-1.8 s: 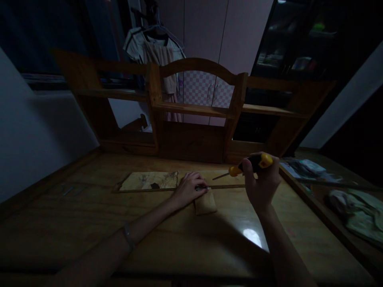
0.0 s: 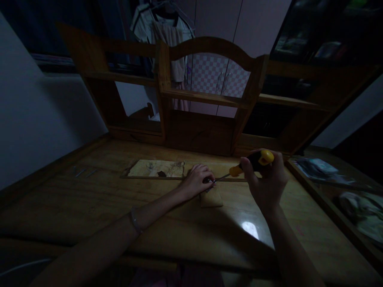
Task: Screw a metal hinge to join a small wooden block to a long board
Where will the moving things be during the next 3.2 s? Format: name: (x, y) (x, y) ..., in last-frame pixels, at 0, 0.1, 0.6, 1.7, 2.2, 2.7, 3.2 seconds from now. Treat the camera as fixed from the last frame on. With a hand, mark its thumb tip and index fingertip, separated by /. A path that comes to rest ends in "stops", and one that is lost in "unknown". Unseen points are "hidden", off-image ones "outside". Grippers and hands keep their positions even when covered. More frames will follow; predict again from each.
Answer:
yellow and black screwdriver: (242, 168) (241, 168) (241, 168) (248, 154) (159, 164) (67, 195) (70, 199)
small wooden block with metal hinge: (211, 195) (210, 195) (211, 196) (187, 196) (119, 195) stops
left hand: (216, 184)/(214, 181) (216, 185)/(214, 182) (215, 184)/(214, 183) (192, 209)/(200, 206) (111, 191)/(119, 193) (73, 179)/(78, 179) (62, 179)/(66, 170)
right hand: (241, 160)/(256, 155) (244, 161)/(254, 155) (237, 163)/(257, 148) (262, 152)/(265, 152) (157, 177)/(157, 164) (60, 220)/(47, 204) (132, 182)/(137, 159)

